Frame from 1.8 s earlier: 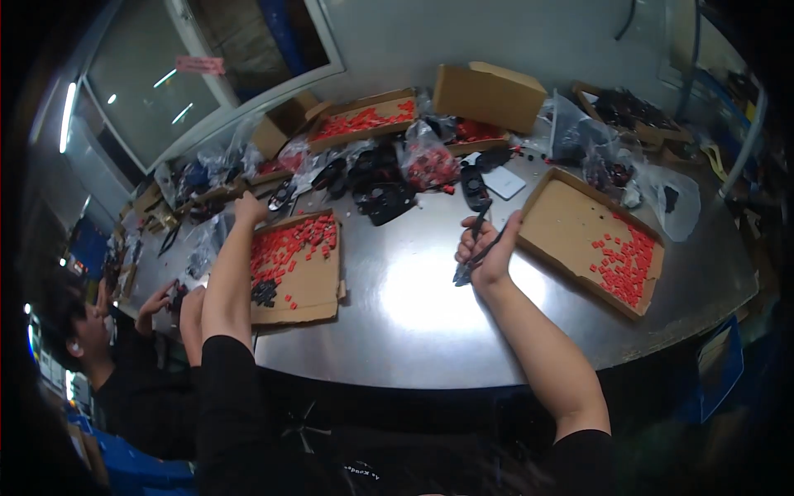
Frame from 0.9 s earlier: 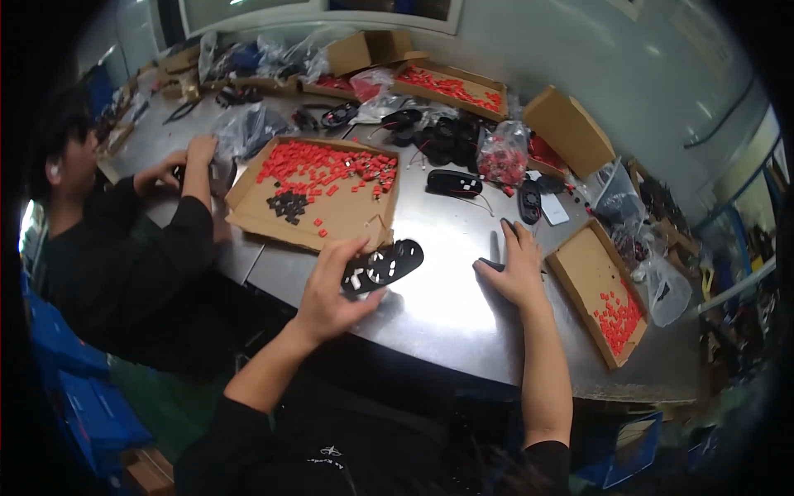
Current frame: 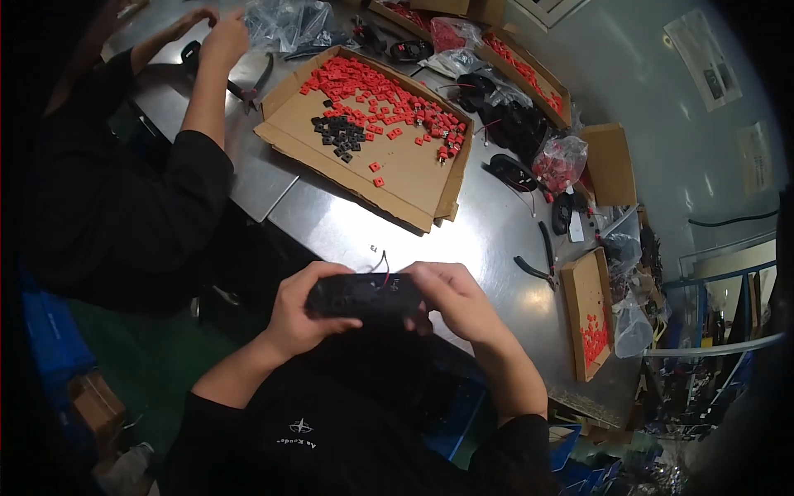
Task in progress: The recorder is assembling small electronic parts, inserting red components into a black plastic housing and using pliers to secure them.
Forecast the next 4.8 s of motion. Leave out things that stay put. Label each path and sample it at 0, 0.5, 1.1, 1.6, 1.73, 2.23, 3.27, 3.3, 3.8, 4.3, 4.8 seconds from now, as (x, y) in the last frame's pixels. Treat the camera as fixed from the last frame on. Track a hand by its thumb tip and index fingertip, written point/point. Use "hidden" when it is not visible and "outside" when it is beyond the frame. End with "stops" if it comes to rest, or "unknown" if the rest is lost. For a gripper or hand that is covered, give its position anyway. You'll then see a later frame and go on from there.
black oval plastic housing with fan and wire: (363, 299) (386, 311) (318, 311) (339, 278) (372, 276) (500, 294) (515, 291) (515, 291) (473, 253) (507, 280) (510, 286)
red switch component with metal spring: hidden hidden hidden (445, 170) (455, 269) (467, 309) (462, 301) (462, 301) (479, 293) hidden hidden
left hand: (352, 307)/(349, 276) (362, 321)/(356, 320) (296, 304)/(334, 309) (304, 259)/(359, 271) (331, 256)/(381, 263) (466, 279)/(464, 266) (485, 305)/(470, 261) (484, 305)/(469, 260) (440, 248)/(442, 244) (475, 287)/(466, 261) (470, 305)/(495, 258)
right hand: (412, 276)/(392, 290) (401, 324)/(414, 287) (409, 186)/(407, 165) (453, 186)/(457, 181) (461, 276)/(461, 271) (464, 323)/(476, 318) (462, 310)/(459, 308) (462, 310)/(459, 307) (472, 303)/(480, 295) (453, 313)/(469, 311) (506, 295)/(517, 291)

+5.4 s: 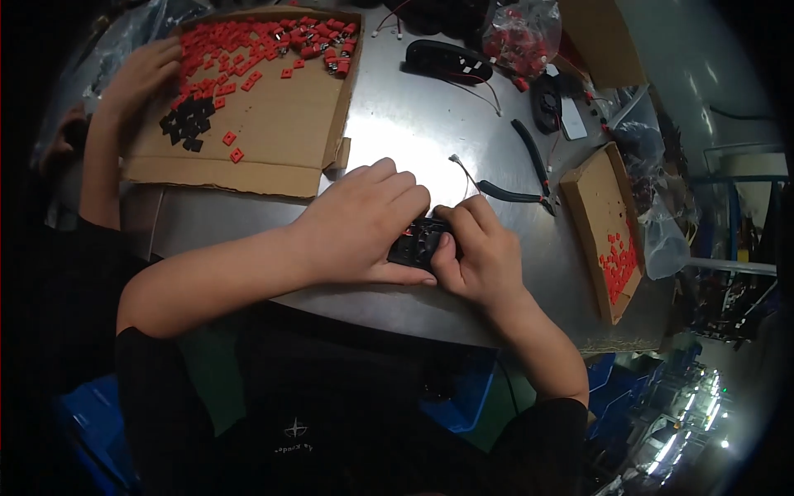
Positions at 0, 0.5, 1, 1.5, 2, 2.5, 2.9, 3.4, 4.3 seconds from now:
black oval plastic housing with fan and wire: (419, 242) (431, 239) (426, 245) (441, 252) (452, 238) (441, 241) (428, 236) (435, 239) (432, 248)
small red plastic clip: hidden hidden hidden hidden hidden (403, 108) (519, 256) (513, 239) hidden
left hand: (419, 271)/(417, 209) (433, 269)/(430, 205) (425, 277)/(442, 200) (427, 277)/(429, 220) (443, 268)/(443, 208) (437, 268)/(431, 210) (422, 268)/(410, 214) (426, 269)/(415, 213) (418, 267)/(419, 219)
right hand: (447, 239)/(441, 214) (454, 237)/(446, 214) (454, 241)/(448, 214) (464, 237)/(460, 216) (392, 112)/(382, 101) (406, 120)/(402, 104) (523, 259)/(532, 251) (517, 251)/(517, 240) (435, 240)/(437, 222)

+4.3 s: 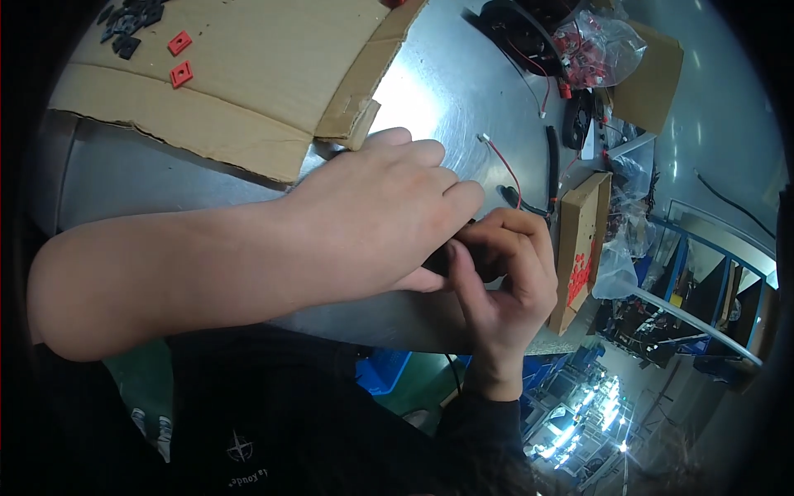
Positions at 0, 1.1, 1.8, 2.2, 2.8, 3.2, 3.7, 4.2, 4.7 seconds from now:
black oval plastic housing with fan and wire: (444, 254) (452, 250) (459, 246) (458, 238) (464, 237) (458, 232) (467, 234) (474, 237) (466, 247)
black-handled pliers: (537, 192) (537, 192) (537, 192) (537, 192) (577, 318) (560, 330) (548, 335) (536, 329) (568, 306)
small red plastic clip: hidden (454, 231) (447, 225) (448, 215) (457, 215) (457, 216) (458, 222) (464, 223) hidden
left hand: (418, 269)/(440, 216) (425, 263)/(438, 215) (424, 268)/(448, 207) (436, 267)/(445, 196) (446, 261)/(443, 204) (448, 269)/(447, 205) (453, 267)/(450, 206) (450, 258)/(454, 202) (444, 262)/(472, 215)
right hand: (453, 246)/(467, 231) (474, 260)/(469, 231) (519, 248)/(537, 202) (546, 172)/(583, 147) (638, 391)/(661, 233) (608, 428)/(678, 254) (603, 435)/(668, 258) (640, 427)/(635, 228) (647, 380)/(584, 302)

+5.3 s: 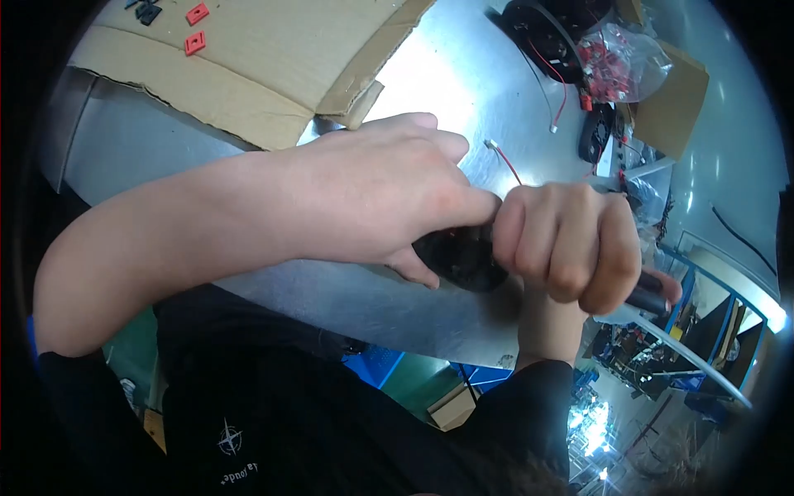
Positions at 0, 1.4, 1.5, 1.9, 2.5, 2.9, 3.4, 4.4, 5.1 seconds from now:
black oval plastic housing with fan and wire: (457, 250) (458, 234) (461, 235) (463, 234) (468, 238) (464, 237) (452, 238) stops
black-handled pliers: (589, 264) (541, 365) (540, 382) (635, 395) (584, 388) (574, 315) (580, 319) (579, 354) (579, 319)
left hand: (429, 264)/(449, 220) (441, 261)/(458, 204) (447, 259)/(466, 206) (443, 261)/(466, 202) (446, 260)/(460, 199) (442, 260)/(461, 200) (430, 261)/(460, 205) (439, 256)/(455, 198) (430, 261)/(453, 200)
right hand: (688, 295)/(590, 307) (521, 465)/(563, 324) (525, 445)/(557, 320) (707, 317)/(590, 215) (610, 418)/(612, 299) (606, 376)/(596, 270) (612, 355)/(587, 265) (573, 405)/(571, 291) (600, 358)/(598, 263)

